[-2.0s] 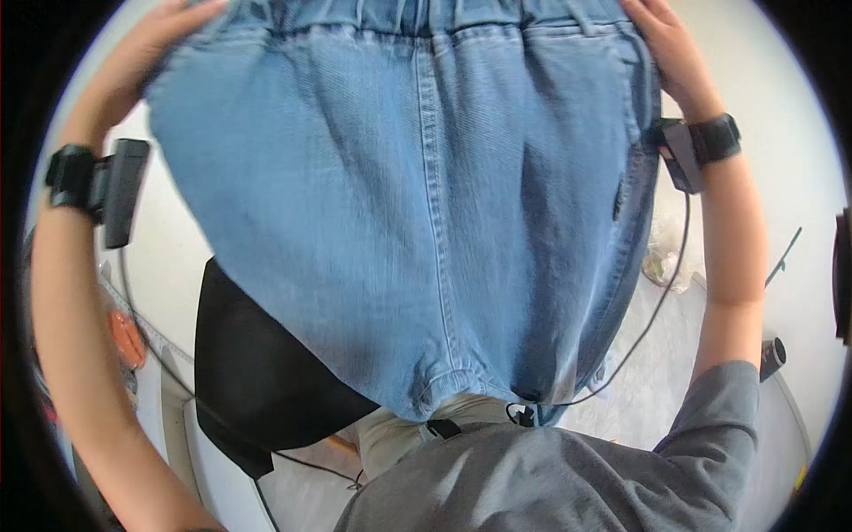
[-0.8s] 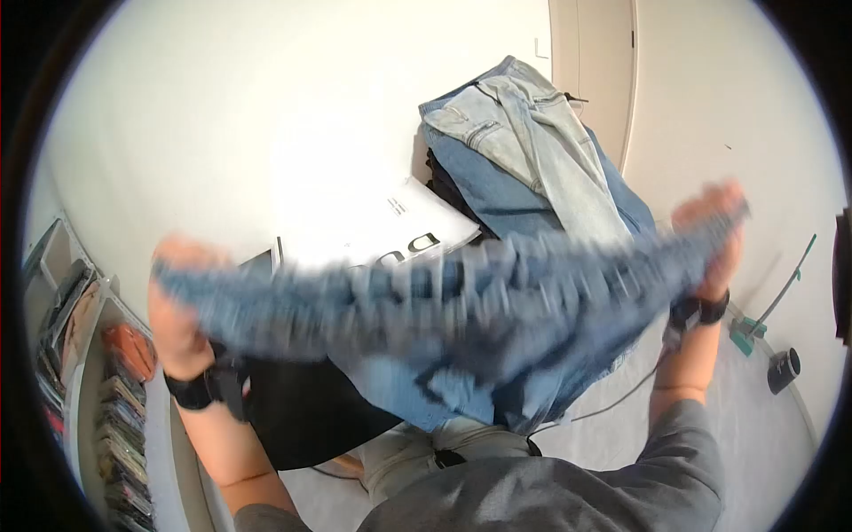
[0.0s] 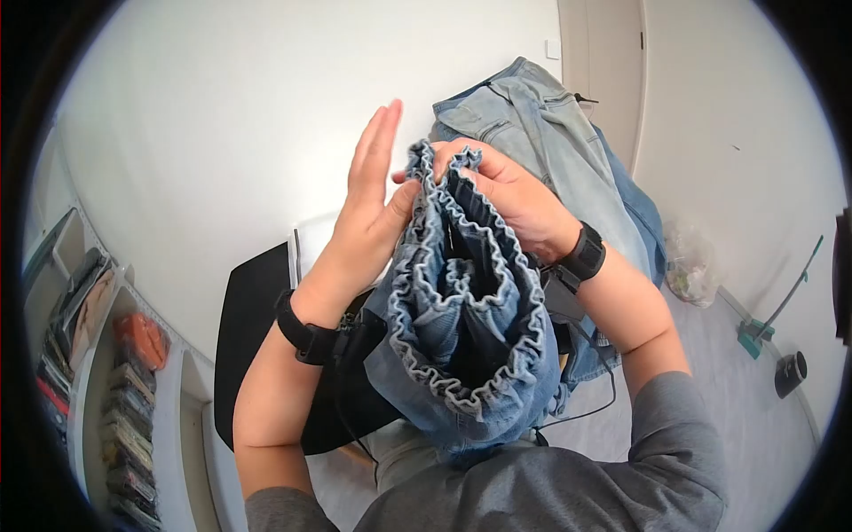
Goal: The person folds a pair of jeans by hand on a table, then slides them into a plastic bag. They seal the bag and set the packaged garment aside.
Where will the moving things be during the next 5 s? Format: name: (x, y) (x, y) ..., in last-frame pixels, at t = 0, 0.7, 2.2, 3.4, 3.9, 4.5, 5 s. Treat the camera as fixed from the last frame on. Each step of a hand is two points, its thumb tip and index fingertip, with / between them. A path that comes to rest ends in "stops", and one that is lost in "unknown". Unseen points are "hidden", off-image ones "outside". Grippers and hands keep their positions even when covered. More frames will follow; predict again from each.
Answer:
blue jeans with elastic waistband and black oval patch: (466, 326) (486, 294) (402, 380) (335, 415) (307, 417) (346, 299) (358, 328)
left hand: (423, 182)/(398, 111) (505, 184)/(492, 145) outside unknown
right hand: (460, 171)/(425, 172) (511, 116)/(513, 98) (514, 435)/(504, 425) (465, 397)/(464, 388) (463, 383)/(466, 377) (499, 172)/(503, 162) (459, 212)/(454, 203)

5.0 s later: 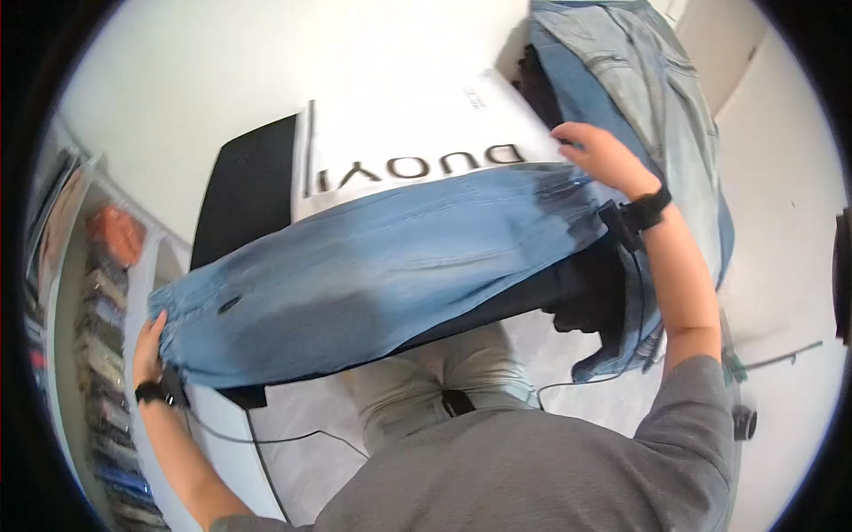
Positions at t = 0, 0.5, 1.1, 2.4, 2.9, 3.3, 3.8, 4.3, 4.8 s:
blue jeans with elastic waistband and black oval patch: (386, 273) (453, 242) (443, 239) (364, 271) (404, 284) (389, 265) (397, 252) (395, 261) (368, 268)
left hand: (162, 312)/(167, 313) (165, 355)/(161, 353) (162, 346)/(163, 356) (148, 328)/(154, 341) (155, 313)/(154, 317) (225, 247)/(225, 233) (207, 226)/(203, 228) (230, 227)/(225, 223) (180, 275)/(169, 286)
right hand: (563, 149)/(558, 134) (629, 179)/(627, 161) (612, 218)/(603, 201) (619, 156)/(620, 161) (647, 182)/(653, 183) (637, 180)/(644, 188) (648, 178)/(649, 186) (641, 183)/(645, 185) (637, 176)/(638, 181)

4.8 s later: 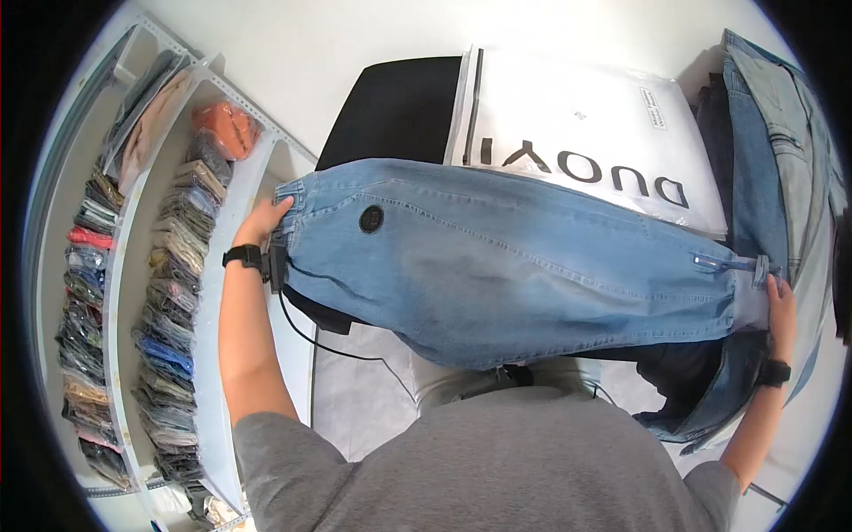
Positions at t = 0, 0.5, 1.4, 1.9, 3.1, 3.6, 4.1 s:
blue jeans with elastic waistband and black oval patch: (513, 269) (521, 272) (513, 267) (527, 283) (501, 281) (488, 270) (484, 271)
left hand: (295, 199)/(280, 203) (293, 200)/(291, 205) (279, 194)/(271, 183) (482, 360)/(461, 318) (275, 281)/(266, 271) (265, 253)/(263, 254) (259, 230)/(264, 220)
right hand: (771, 277)/(768, 279) (774, 276)/(779, 280) (617, 273)/(619, 238) (547, 327)/(545, 301) (555, 358)/(535, 326) stops

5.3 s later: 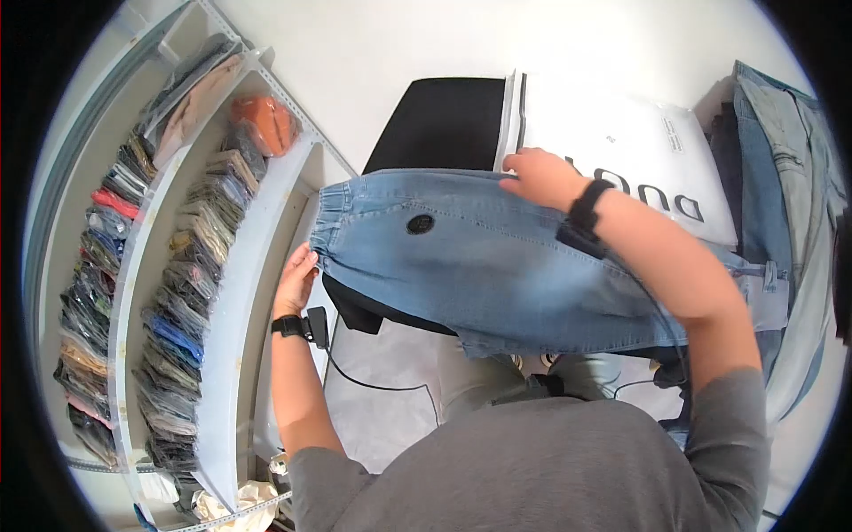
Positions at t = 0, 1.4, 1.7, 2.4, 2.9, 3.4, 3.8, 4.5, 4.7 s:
blue jeans with elastic waistband and black oval patch: (532, 266) (505, 271) (510, 260) (522, 262) (533, 271) (540, 275) (536, 274) (550, 257) (565, 256)
left hand: (313, 252)/(318, 240) (313, 235)/(310, 229) (318, 242)/(309, 232) (388, 248)/(389, 185) (415, 313)/(436, 304) (462, 344)/(474, 332) (447, 344)/(454, 330) (451, 285)/(448, 272) (470, 279)/(459, 277)
right hand: (504, 182)/(513, 173) (387, 168)/(395, 167) (426, 171)/(430, 162) (544, 240)/(553, 196) (526, 371)/(508, 350) (529, 357)/(518, 344) (562, 350)/(553, 331) (594, 307)/(601, 303) (592, 295)/(602, 295)

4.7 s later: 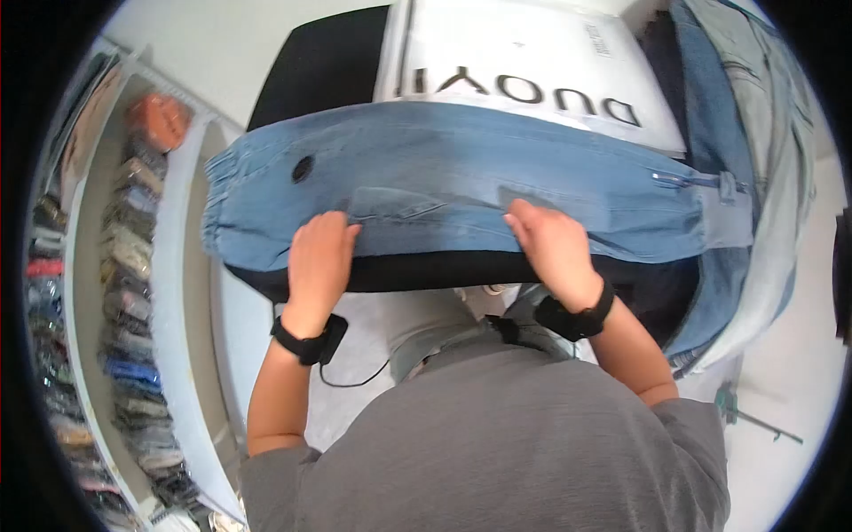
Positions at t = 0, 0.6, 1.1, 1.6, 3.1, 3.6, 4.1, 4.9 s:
blue jeans with elastic waistband and black oval patch: (466, 180) (463, 169) (430, 173) (426, 166) (435, 172) (440, 172) (470, 177) (512, 182)
left hand: (358, 229)/(345, 229) (354, 206)/(342, 218) (243, 262)/(244, 239) (248, 203)/(238, 220) (210, 192)/(214, 206) (228, 207)/(222, 201) (342, 206)/(274, 189) (334, 204)/(274, 187)
right hand: (508, 221)/(522, 219) (476, 225)/(466, 201) (401, 243)/(374, 215) (393, 205)/(397, 179) (373, 238)/(343, 211) (373, 237)/(347, 211) (378, 243)/(354, 212) (589, 234)/(607, 239)

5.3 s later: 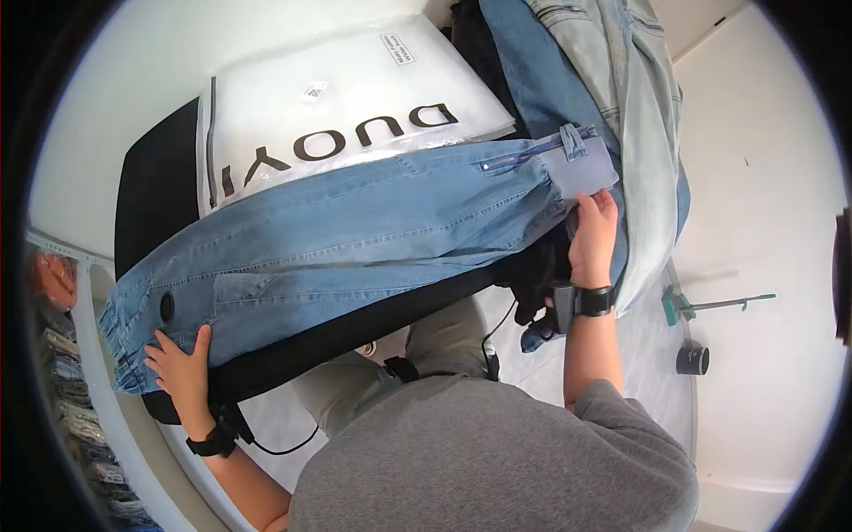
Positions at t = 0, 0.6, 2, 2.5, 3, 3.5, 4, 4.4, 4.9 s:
blue jeans with elastic waistband and black oval patch: (353, 233) (319, 254) (269, 271) (254, 283) (261, 275) (273, 263) (294, 252) (306, 253) (312, 232)
left hand: (203, 330)/(155, 334) (207, 331)/(154, 337) (209, 329)/(155, 338) (208, 328)/(154, 337) (145, 363)/(137, 382) (138, 353)/(135, 360) (196, 268)/(168, 234) (325, 280)/(328, 253) (312, 337)/(283, 309)
right hand: (586, 192)/(591, 183) (573, 163)/(557, 163) (306, 303)/(272, 266) (282, 310)/(251, 285) (276, 337)/(253, 301) (276, 337)/(254, 300) (294, 282)/(279, 257) (364, 194)/(345, 219) (386, 172)/(360, 160)

